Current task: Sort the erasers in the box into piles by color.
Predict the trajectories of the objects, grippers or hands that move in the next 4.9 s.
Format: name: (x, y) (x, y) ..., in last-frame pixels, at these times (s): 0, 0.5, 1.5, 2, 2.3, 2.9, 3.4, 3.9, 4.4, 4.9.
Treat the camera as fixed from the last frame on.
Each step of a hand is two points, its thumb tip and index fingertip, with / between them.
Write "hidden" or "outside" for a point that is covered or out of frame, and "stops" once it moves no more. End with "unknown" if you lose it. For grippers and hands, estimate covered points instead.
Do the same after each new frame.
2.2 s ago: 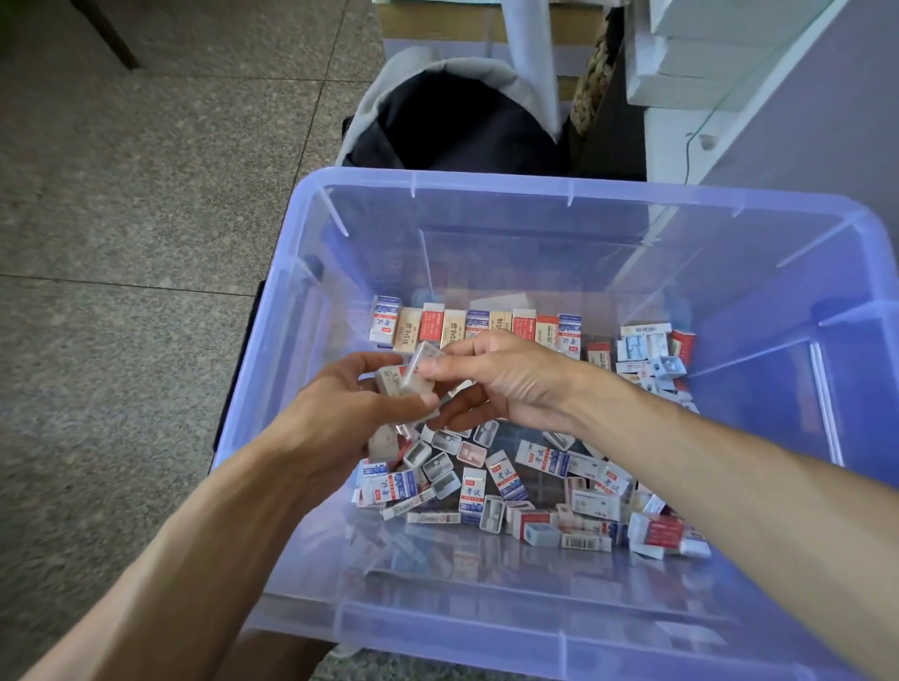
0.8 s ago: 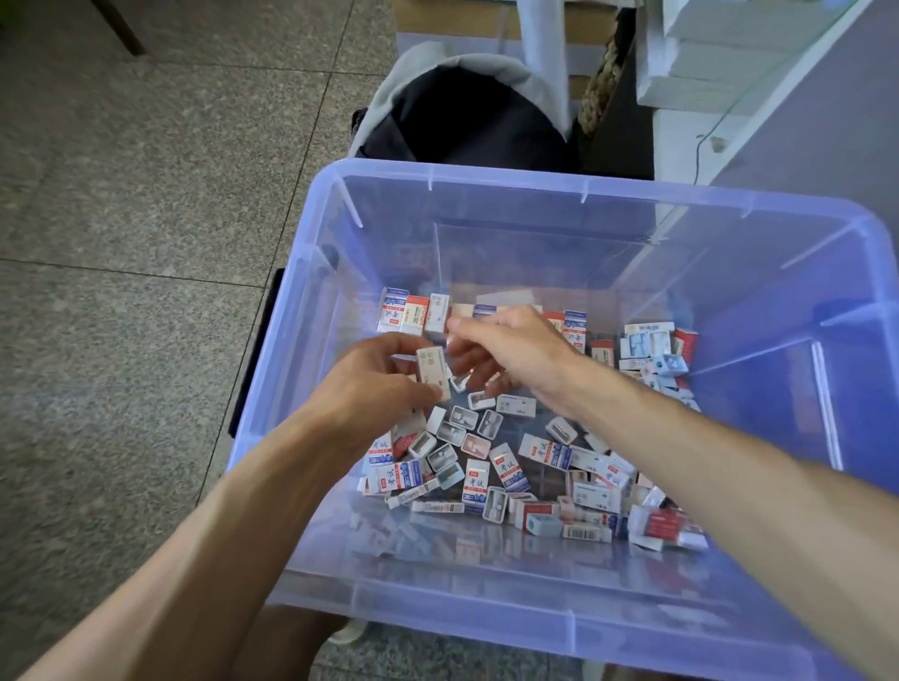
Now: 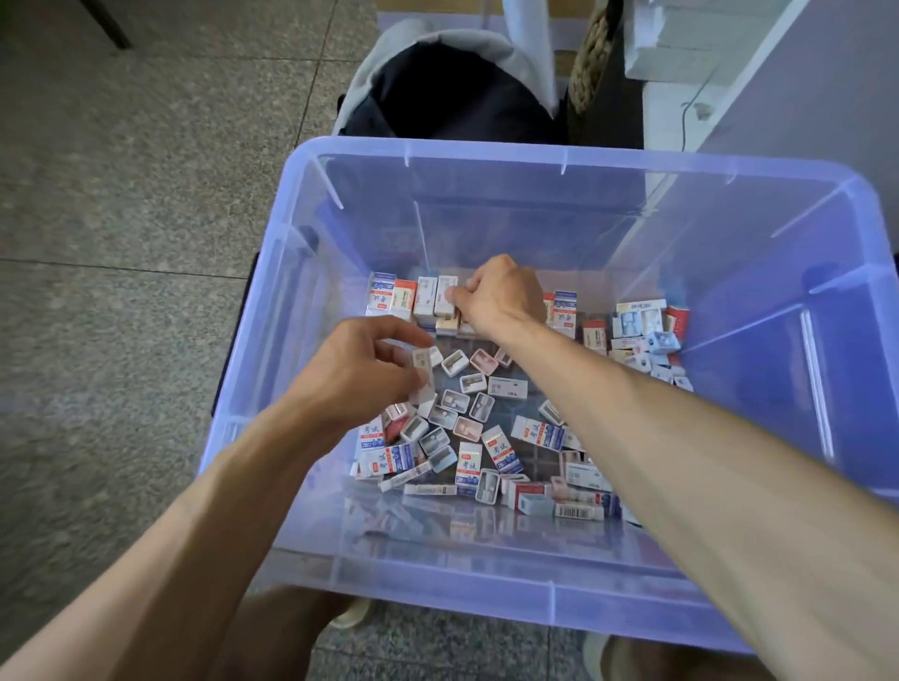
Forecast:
white eraser: (423, 372) (446, 356) (539, 359) (538, 362) (539, 365) (542, 368) (541, 364) (544, 353) (494, 325) (468, 306)
red-sleeved eraser: hidden hidden hidden hidden (443, 461) (484, 461) (485, 459) (478, 458) (455, 409) (383, 344)
left hand: (416, 379)/(433, 351) (448, 355)/(445, 337) (397, 491)/(431, 439) (434, 488)/(440, 439) (460, 497)/(461, 442) (492, 500)/(519, 472) (500, 501)/(515, 466) (486, 503)/(514, 448) (476, 464)/(487, 413) (444, 378)/(417, 336)
right hand: (448, 287)/(466, 297) (454, 374)/(441, 351) (551, 371)/(541, 372) (553, 376)/(542, 372) (547, 376)/(540, 374) (550, 379)/(543, 379) (550, 380)/(546, 377) (553, 369)/(546, 365) (495, 336)/(505, 334) (478, 286)/(472, 333)

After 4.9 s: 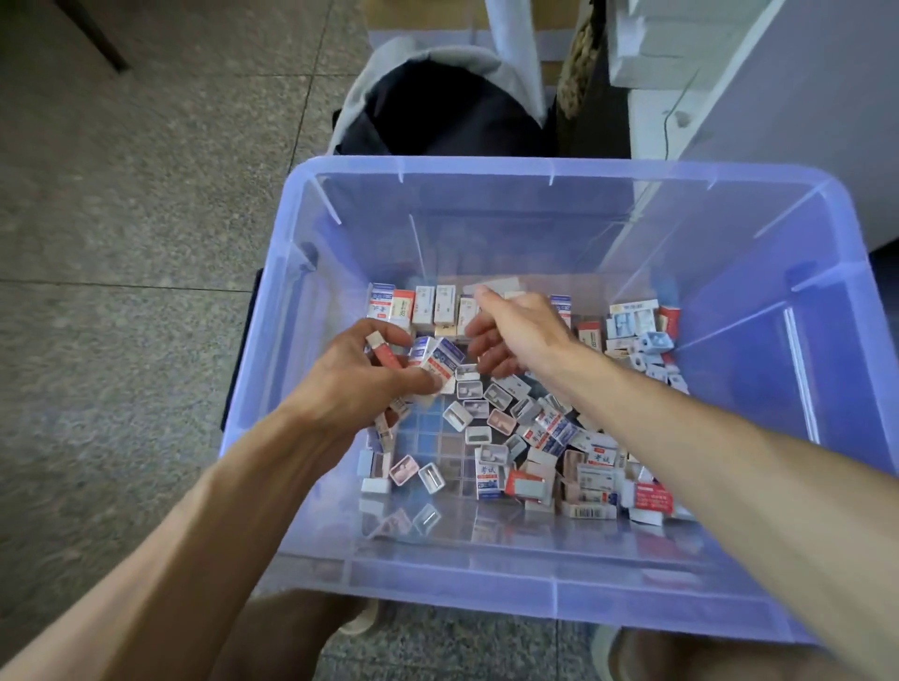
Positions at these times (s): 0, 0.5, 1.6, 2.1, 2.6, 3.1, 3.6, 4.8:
blue and white eraser: (444, 361) (465, 352) (492, 318) (483, 327) (479, 333) (484, 310) stops
blue and white eraser: (419, 352) (446, 336) (419, 339) (420, 339) (422, 338) (436, 347) (484, 350) (535, 310)
red-sleeved eraser: (384, 352) (399, 329) (373, 323) (374, 323) (377, 323) (390, 326) (427, 341) (537, 341)
left hand: (443, 383)/(417, 343) (444, 332)/(430, 325) (431, 330)/(407, 315) (433, 329)/(408, 312) (436, 329)/(410, 311) (436, 339)/(422, 320) (462, 359)/(458, 347) (450, 405)/(476, 375)
right hand: (474, 293)/(470, 338) (460, 340)/(451, 336) (496, 309)/(500, 306) (482, 316)/(494, 304) (525, 303)/(526, 298) (488, 335)/(496, 305) (486, 362)/(486, 366) (539, 332)/(532, 336)

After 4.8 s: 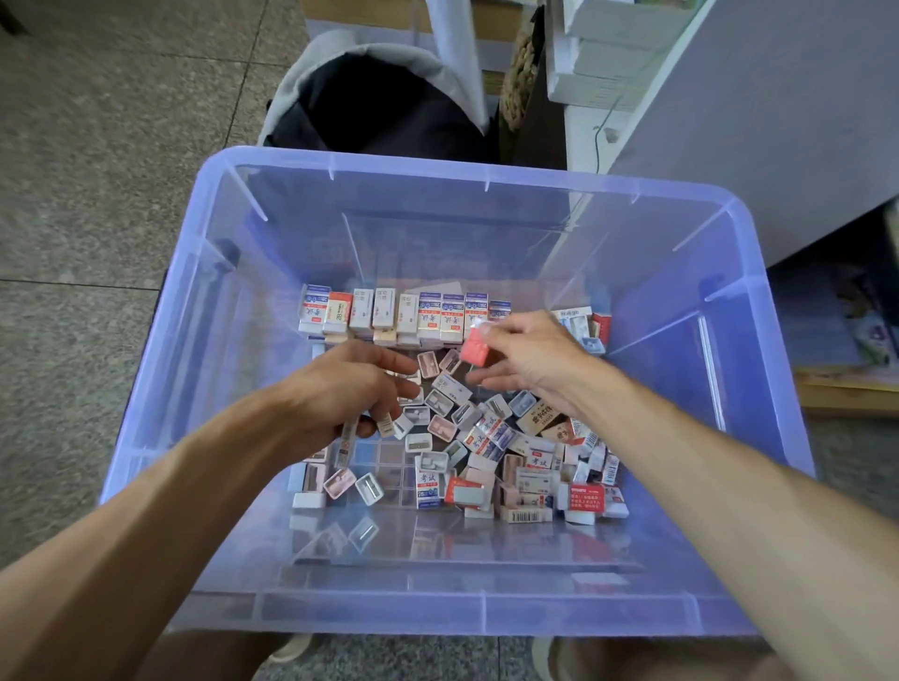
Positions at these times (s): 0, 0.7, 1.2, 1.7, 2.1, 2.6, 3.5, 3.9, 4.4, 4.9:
red-sleeved eraser: (478, 345) (502, 316) stops
cream eraser with orange band: hidden hidden (396, 415) (384, 427) (358, 415) (352, 390) (353, 298) (311, 301) stops
blue and white eraser: hidden (367, 428) (370, 450) (330, 468) (305, 468) (302, 449) (330, 449) (344, 441) (384, 383) (338, 304)
blue and white eraser: (479, 434) (479, 434) (465, 436) (453, 439) (386, 325) (365, 310) stops
blue and white eraser: (496, 441) (496, 441) (481, 451) (467, 460) (413, 304) (410, 301) hidden hidden (422, 314) (422, 314)
left hand: (387, 412)/(415, 381) (382, 413)/(410, 372) (370, 431)/(407, 394) (375, 418)/(377, 402) (348, 404)/(356, 389) (348, 376)/(353, 366) (334, 430)/(360, 376) (352, 418)/(349, 383) (383, 366)/(375, 336) (327, 354)/(341, 367)
right hand: (479, 336)/(473, 341) (489, 364)/(490, 368) (488, 445)/(484, 425) (454, 444)/(456, 431) (387, 316)/(394, 316) (401, 296)/(398, 310) (357, 303)/(361, 313) (324, 300)/(331, 315) (388, 380)/(395, 377) (344, 294)/(347, 307)

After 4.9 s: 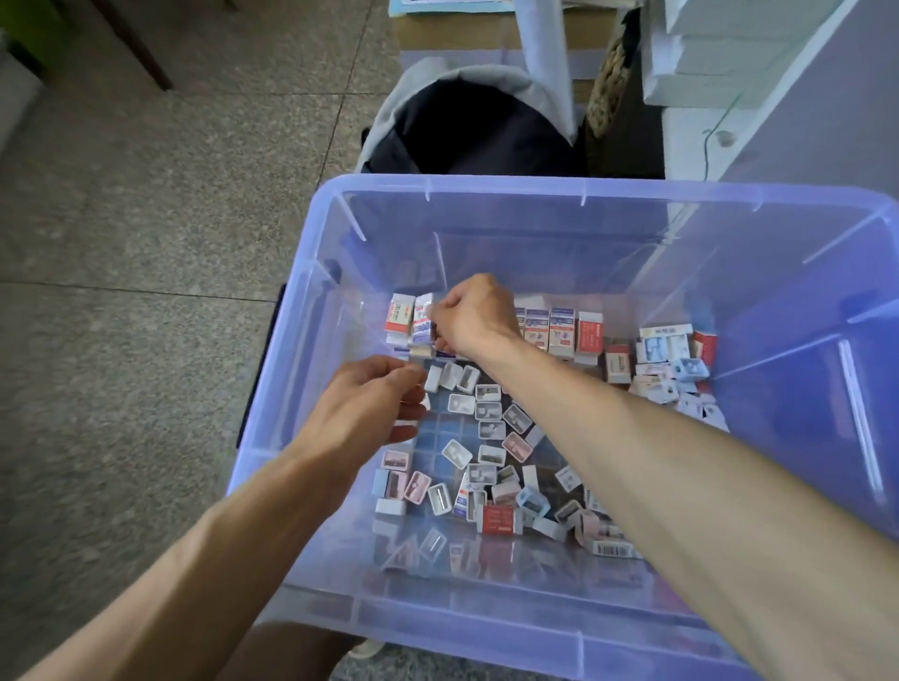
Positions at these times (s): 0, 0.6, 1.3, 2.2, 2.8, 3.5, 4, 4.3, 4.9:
red-sleeved eraser: hidden hidden hidden (654, 432) (692, 394) (693, 374) (693, 372) (643, 361) (551, 340)
white eraser: hidden hidden hidden hidden (655, 415) (629, 387) (627, 381) (611, 392) (541, 366)
red-sleeved eraser: (675, 542) (675, 542) (675, 542) (616, 536) (619, 542) (610, 547) (613, 516) (567, 496) (421, 392)
blue and white eraser: hidden hidden hidden hidden hidden hidden (581, 480) (523, 457) (396, 384)
left hand: (415, 369)/(427, 382) (448, 374)/(457, 387) (536, 531)/(564, 464) (607, 536)/(623, 455) (601, 532)/(642, 484) (595, 538)/(623, 509) (590, 515)/(599, 487) (552, 501)/(546, 475) (435, 406)/(435, 392)
right hand: (429, 309)/(431, 321) (456, 331)/(462, 335) (697, 517)/(642, 450) (631, 467)/(645, 433) (634, 406)/(661, 389) (618, 372)/(634, 384) (620, 364)/(624, 383) (610, 382)/(619, 402) (527, 355)/(537, 348)

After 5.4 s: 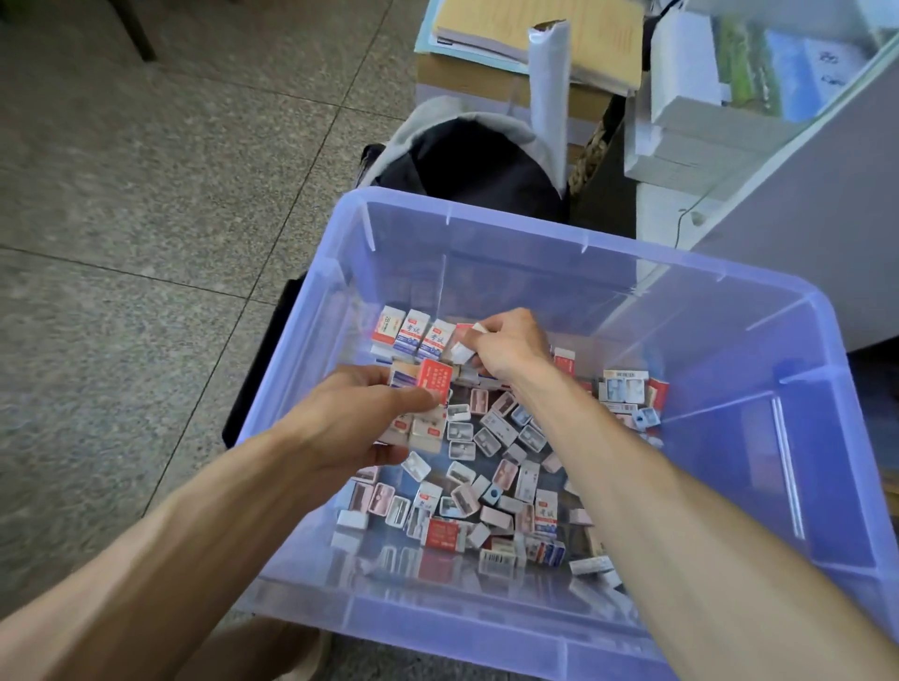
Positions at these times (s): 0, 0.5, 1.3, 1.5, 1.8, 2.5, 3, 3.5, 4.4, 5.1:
white eraser: (465, 350) (469, 340) (504, 359) (496, 353) (493, 349) (496, 357) stops
white eraser: hidden hidden hidden hidden hidden hidden (540, 363) (514, 356) (523, 358) (523, 358)
red-sleeved eraser: (434, 381) (435, 384) (435, 391) (435, 388) (437, 389) (438, 387) (442, 382) (456, 383) (547, 356) (543, 362)
beige eraser: hidden hidden hidden hidden hidden hidden hidden hidden (491, 379) (511, 393)
blue and white eraser: hidden hidden hidden hidden hidden hidden hidden hidden (484, 399) (501, 413)
blue and white eraser: (403, 381) (404, 383) (407, 389) (406, 387) (407, 386) (407, 386) (414, 380) (425, 380) (452, 383) (468, 394)
left hand: (438, 397)/(436, 396) (439, 398)/(436, 390) (443, 405)/(438, 392) (443, 402)/(439, 392) (446, 401)/(441, 388) (445, 397)/(441, 389) (447, 390)/(445, 387) (463, 392)/(459, 385) (475, 416)/(476, 396) (487, 430)/(497, 416)
right hand: (457, 329)/(462, 338) (469, 323)/(470, 340) (506, 346)/(511, 342) (494, 332)/(507, 338) (478, 354)/(502, 369) (505, 344)/(508, 355) (533, 357)/(539, 336) (512, 344)/(522, 351) (542, 356)/(535, 356) (559, 338)/(565, 370)

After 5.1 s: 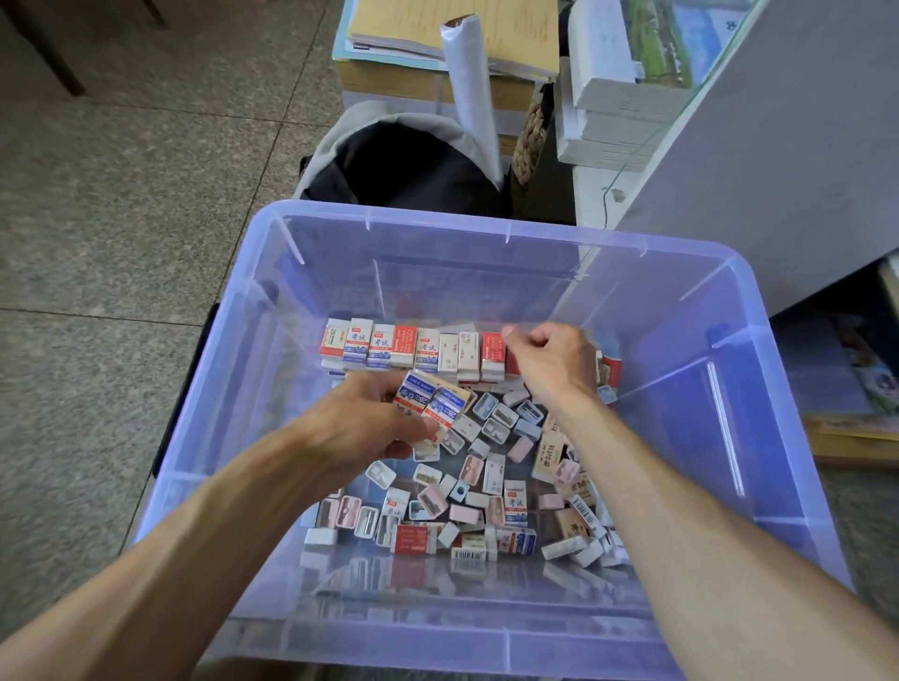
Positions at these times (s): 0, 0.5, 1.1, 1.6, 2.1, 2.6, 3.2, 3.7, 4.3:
beige eraser: (449, 389) (467, 396) (514, 355) stops
blue and white eraser: (442, 410) (461, 424) (447, 407) (442, 404) (445, 407) (443, 397) (337, 340) stops
blue and white eraser: (413, 395) (434, 404) (417, 388) (410, 389) (417, 391) (408, 386) (350, 437) (360, 427) (585, 395)
left hand: (436, 429)/(445, 413) (451, 443)/(463, 422) (444, 422)/(446, 403) (442, 415)/(444, 403) (441, 418)/(447, 407) (440, 411)/(442, 396) (357, 440)/(358, 438) (371, 433)/(368, 430) (527, 495)/(527, 461)
right hand: (506, 327)/(515, 359) (474, 412)/(472, 411) (519, 356)/(516, 359) (517, 352)/(514, 358) (522, 358)/(519, 347) (448, 385)/(454, 400) (347, 329)/(355, 348) (377, 379)/(385, 410) (590, 374)/(597, 387)

